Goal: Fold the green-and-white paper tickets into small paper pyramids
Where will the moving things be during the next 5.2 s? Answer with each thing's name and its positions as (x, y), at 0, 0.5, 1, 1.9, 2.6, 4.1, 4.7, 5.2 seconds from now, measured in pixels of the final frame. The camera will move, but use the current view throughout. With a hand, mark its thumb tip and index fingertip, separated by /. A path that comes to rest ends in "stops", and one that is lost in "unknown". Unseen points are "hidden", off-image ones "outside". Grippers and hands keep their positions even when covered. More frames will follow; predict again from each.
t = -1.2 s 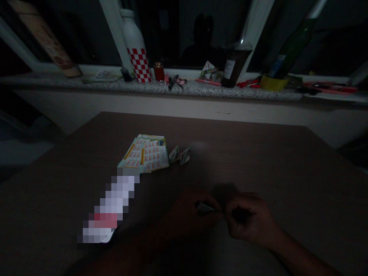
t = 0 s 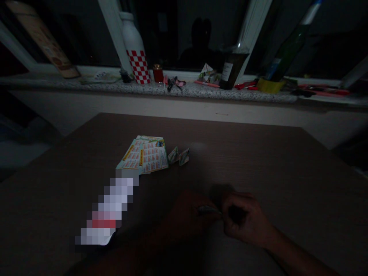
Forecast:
folded green-and-white paper ticket: (210, 211) (210, 206) (208, 200) (214, 178) (214, 180) (213, 191) stops
left hand: (220, 216)/(218, 219) (218, 208)/(216, 213) (220, 207)/(213, 213) (202, 186)/(201, 180) (204, 189)/(202, 184) (211, 206)/(214, 200) (206, 199)/(207, 193) (210, 207)/(214, 204)
right hand: (227, 217)/(227, 219) (232, 214)/(233, 216) (225, 210)/(220, 208) (230, 187)/(228, 182) (229, 186)/(228, 184) (217, 205)/(214, 201) (227, 197)/(222, 196) (228, 200)/(219, 191)

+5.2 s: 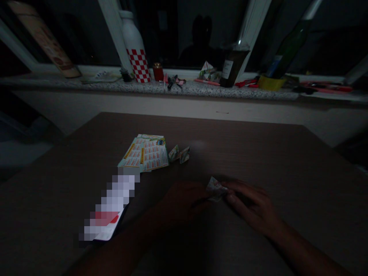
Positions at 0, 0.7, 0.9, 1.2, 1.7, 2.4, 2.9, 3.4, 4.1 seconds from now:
folded green-and-white paper ticket: (215, 189) (216, 204) (216, 205) (215, 199) (219, 196) (217, 207) (216, 208) (217, 203) (217, 203)
left hand: (210, 204)/(214, 201) (211, 211)/(208, 213) (211, 212)/(206, 215) (211, 206)/(208, 209) (216, 205)/(215, 194) (216, 202)/(217, 200) (216, 205)/(217, 202) (215, 198)/(213, 201) (215, 197)/(214, 200)
right hand: (228, 197)/(220, 188) (222, 208)/(224, 216) (222, 212)/(226, 219) (222, 205)/(223, 210) (226, 199)/(228, 206) (222, 206)/(225, 212) (221, 208)/(225, 214) (223, 202)/(222, 184) (221, 199)/(221, 200)

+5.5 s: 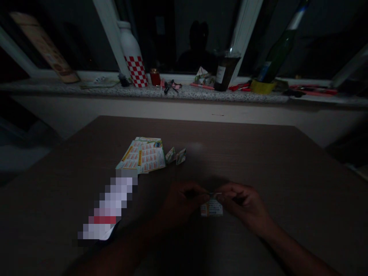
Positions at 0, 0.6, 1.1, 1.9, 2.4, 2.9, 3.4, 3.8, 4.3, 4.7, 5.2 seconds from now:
folded green-and-white paper ticket: (212, 205) (210, 201) (208, 194) (212, 191) (211, 193) (211, 194) (211, 194) (210, 196) (212, 199) (213, 206) (212, 198)
left hand: (209, 198)/(209, 199) (206, 194)/(204, 196) (204, 191)/(200, 193) (207, 195)/(207, 197) (209, 199)/(204, 206) (210, 199)/(205, 204) (209, 198)/(207, 199) (208, 197)/(206, 198) (208, 195)/(209, 194) stops
right hand: (216, 196)/(214, 199) (216, 196)/(215, 199) (214, 194)/(212, 196) (211, 198)/(211, 201) (212, 200)/(220, 205) (216, 197)/(219, 203) (216, 197)/(218, 204) (216, 197)/(220, 203) (216, 196)/(219, 199) (216, 197)/(219, 202) (217, 196)/(216, 195)

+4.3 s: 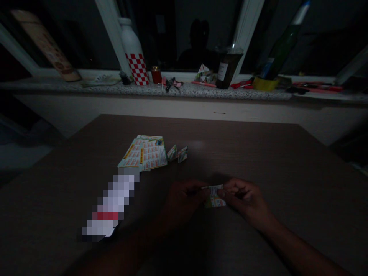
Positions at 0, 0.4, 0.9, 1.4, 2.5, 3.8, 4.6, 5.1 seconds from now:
folded green-and-white paper ticket: (214, 196) (216, 203) (214, 195) (218, 187) (215, 194) (215, 201) (215, 206) (215, 205)
left hand: (210, 192)/(211, 191) (211, 194)/(213, 194) (210, 193)/(210, 192) (205, 196)/(212, 191) (214, 199)/(203, 202) (211, 196)/(210, 197) stops
right hand: (218, 193)/(221, 196) (219, 194)/(222, 199) (219, 193)/(219, 192) (222, 190)/(215, 189) (217, 201)/(222, 209) (218, 198)/(222, 204) (218, 198)/(216, 201) (219, 196)/(216, 197)

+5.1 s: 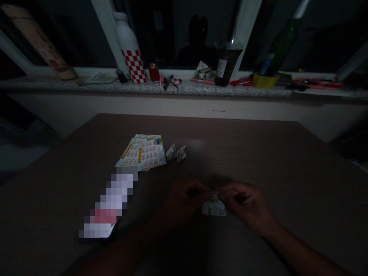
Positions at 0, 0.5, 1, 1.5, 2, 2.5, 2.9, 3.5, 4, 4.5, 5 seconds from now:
folded green-and-white paper ticket: (214, 205) (213, 201) (216, 206) (216, 197) (213, 201) (213, 204) (207, 187) (214, 186) (215, 187) stops
left hand: (211, 195)/(210, 197) (210, 192)/(208, 195) (213, 196)/(211, 199) (214, 201)/(213, 184) (205, 192)/(211, 183) (207, 187)/(209, 181) (197, 178)/(200, 179) (208, 196)/(210, 188) (208, 197)/(212, 190) (212, 201)/(218, 195) (209, 194)/(213, 195)
right hand: (218, 195)/(215, 196) (219, 191)/(219, 194) (220, 193)/(225, 200) (220, 186)/(222, 179) (218, 192)/(217, 181) (219, 194)/(218, 182) (219, 195)/(216, 187) (224, 194)/(221, 187) (223, 197)/(220, 188) (220, 199)/(217, 191) (224, 194)/(221, 193)

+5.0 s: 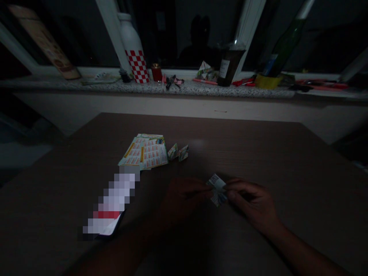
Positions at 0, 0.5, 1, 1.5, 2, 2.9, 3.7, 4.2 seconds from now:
folded green-and-white paper ticket: (217, 189) (218, 190) (219, 194) (218, 202) (214, 197) (224, 205) (228, 197) (224, 191)
left hand: (212, 194)/(215, 195) (212, 191)/(212, 194) (211, 190)/(206, 197) (214, 195)/(211, 183) (209, 187)/(210, 191) (213, 195)/(213, 202) (213, 192)/(213, 197) (212, 188)/(211, 193)
right hand: (226, 194)/(223, 193) (226, 190)/(225, 194) (225, 190)/(229, 197) (222, 197)/(229, 205) (221, 198)/(220, 197) (224, 198)/(226, 211) (220, 204)/(225, 217) (218, 205)/(221, 211)

